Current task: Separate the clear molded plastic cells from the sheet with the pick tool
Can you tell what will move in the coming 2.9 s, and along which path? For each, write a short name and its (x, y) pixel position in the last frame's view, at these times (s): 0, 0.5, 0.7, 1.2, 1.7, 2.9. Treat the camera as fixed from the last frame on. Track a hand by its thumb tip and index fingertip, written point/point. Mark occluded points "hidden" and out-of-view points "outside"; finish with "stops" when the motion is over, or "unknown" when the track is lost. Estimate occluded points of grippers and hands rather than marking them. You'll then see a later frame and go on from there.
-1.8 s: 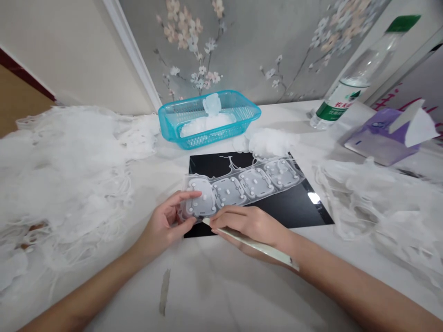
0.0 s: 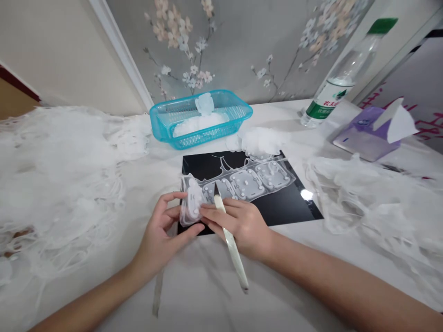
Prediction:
white pick tool: (230, 240) (233, 241) (233, 241) (231, 244) (229, 227) (224, 228)
left hand: (200, 224)/(185, 198) (197, 217)/(186, 200) (195, 217)/(187, 200) (197, 220)/(186, 201) (196, 226)/(189, 208) (196, 219)/(200, 226)
right hand: (207, 220)/(200, 214) (205, 220)/(203, 216) (207, 219)/(204, 215) (210, 218)/(208, 217) (218, 208)/(220, 213) (209, 215)/(204, 206)

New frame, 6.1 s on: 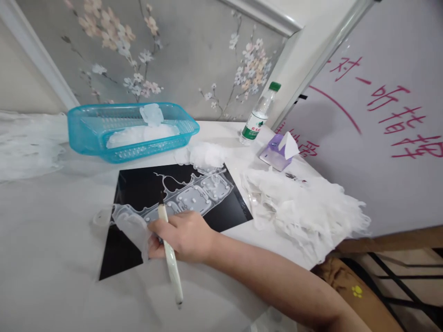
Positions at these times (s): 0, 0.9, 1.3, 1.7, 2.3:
white pick tool: (170, 253) (173, 256) (167, 264) (169, 267) (161, 270)
clear molded plastic sheet: (181, 201) (183, 208) (179, 211) stops
right hand: (148, 241)/(155, 231) (158, 242)/(157, 238) (141, 261)/(147, 251) (140, 257)/(139, 244) (144, 252)/(147, 245)

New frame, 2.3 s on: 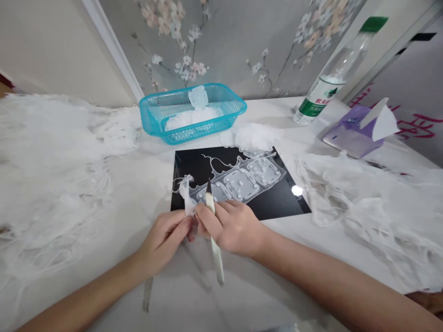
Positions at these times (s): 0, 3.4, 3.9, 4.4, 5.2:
white pick tool: (215, 233) hidden hidden (288, 177) (247, 153)
clear molded plastic sheet: (230, 186) (222, 200) (223, 199) (217, 202) (226, 178)
left hand: (189, 216)/(186, 240) (184, 206)/(176, 224) (184, 204)/(176, 223) (182, 207)/(179, 223) (151, 195)/(142, 212)

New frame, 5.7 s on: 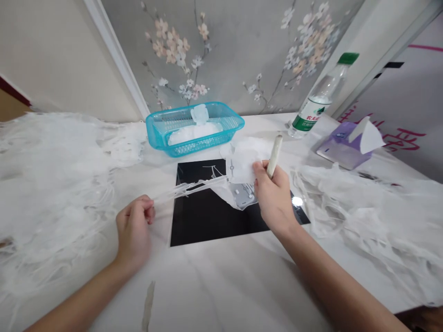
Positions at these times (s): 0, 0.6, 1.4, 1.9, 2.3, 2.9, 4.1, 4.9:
white pick tool: (274, 157) (248, 167) (210, 207) (200, 211) (223, 190) (215, 197) (227, 186) (224, 198)
clear molded plastic sheet: (235, 187) (223, 194) (229, 196) (230, 200) (232, 199) (232, 199) (224, 203) (220, 199)
clear molded plastic cell: hidden hidden (176, 212) (161, 195) (167, 204) (186, 217) hidden hidden
left hand: (151, 204)/(144, 221) (171, 209)/(160, 212) (188, 214)/(182, 206) (178, 199)/(171, 198) (167, 197)/(168, 195) (174, 204)/(194, 207) (181, 211)/(183, 217) (194, 217)/(201, 210)
right hand: (255, 163)/(255, 173) (230, 175)/(233, 186) (206, 210)/(193, 201) (202, 217)/(210, 229) (200, 210)/(198, 213) (196, 216)/(201, 219) (225, 188)/(223, 170) (224, 189)/(215, 175)

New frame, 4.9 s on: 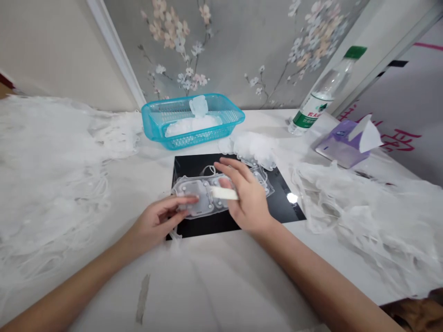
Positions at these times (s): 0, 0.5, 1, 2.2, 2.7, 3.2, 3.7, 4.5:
white pick tool: (221, 193) (242, 201) (231, 218) (238, 233) (228, 241) (233, 233) (246, 216) (216, 228)
left hand: (191, 212)/(197, 205) (188, 208)/(186, 188) (186, 210)/(189, 187) (184, 211)/(187, 187) (181, 212)/(188, 191) (181, 210)/(183, 187) (178, 205)/(181, 186) (185, 215)/(183, 195)
right hand: (222, 183)/(213, 169) (206, 198)/(199, 199) (195, 219)/(188, 217) (200, 222)/(191, 224) (199, 227)/(193, 224) (201, 222)/(198, 223) (204, 218)/(200, 216) (199, 210)/(192, 204)

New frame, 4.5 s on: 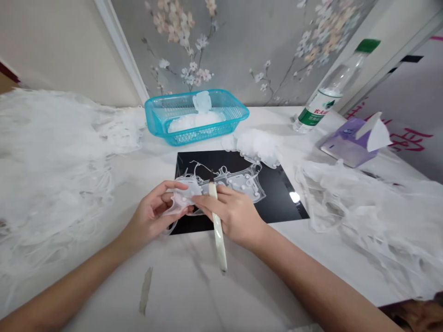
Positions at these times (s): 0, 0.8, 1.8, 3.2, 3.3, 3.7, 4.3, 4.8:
white pick tool: (217, 224) (291, 157) (183, 249) (215, 197) (219, 197) (227, 203) (252, 202) (237, 220)
clear molded plastic sheet: (216, 190) (175, 224) (165, 217) (192, 187) (195, 188) (197, 190) (202, 186) (204, 181)
clear molded plastic cell: (183, 196) (289, 126) hidden hidden hidden hidden hidden hidden
left hand: (188, 210)/(185, 190) (162, 199)/(161, 198) (159, 194)/(149, 193) (149, 193)/(146, 183) (143, 190)/(141, 182) (182, 199)/(174, 171) (188, 204)/(189, 185) (183, 201)/(190, 183)
right hand: (201, 206)/(194, 200) (291, 144)/(286, 139) (166, 244)/(170, 214) (208, 194)/(210, 190) (215, 192)/(214, 191) (219, 192)/(222, 194) (220, 186)/(216, 170) (200, 208)/(199, 210)

